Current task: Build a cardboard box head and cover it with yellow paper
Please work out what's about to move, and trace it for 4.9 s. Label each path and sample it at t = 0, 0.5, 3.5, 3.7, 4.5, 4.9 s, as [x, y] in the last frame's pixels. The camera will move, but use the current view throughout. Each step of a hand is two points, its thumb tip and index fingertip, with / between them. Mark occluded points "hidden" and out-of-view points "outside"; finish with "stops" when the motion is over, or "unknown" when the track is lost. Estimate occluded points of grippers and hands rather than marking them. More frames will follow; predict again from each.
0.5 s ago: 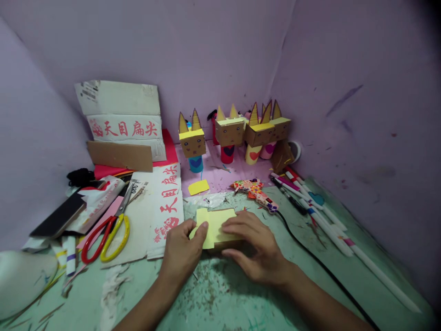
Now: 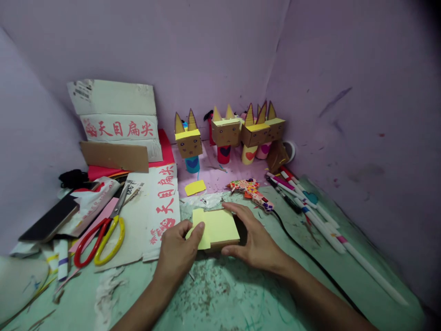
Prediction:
pale yellow paper piece: [198, 227] [197, 229] hidden [184, 230] [177, 227] [170, 232]
floral-patterned hot glue gun: [249, 191] [249, 191] [249, 191] [249, 191] [269, 181] [260, 184]
right hand: [219, 253]/[220, 206] [220, 253]/[219, 209] [232, 258]/[239, 257] [267, 192]/[270, 199] [258, 203]/[256, 199] [263, 201]/[251, 212]

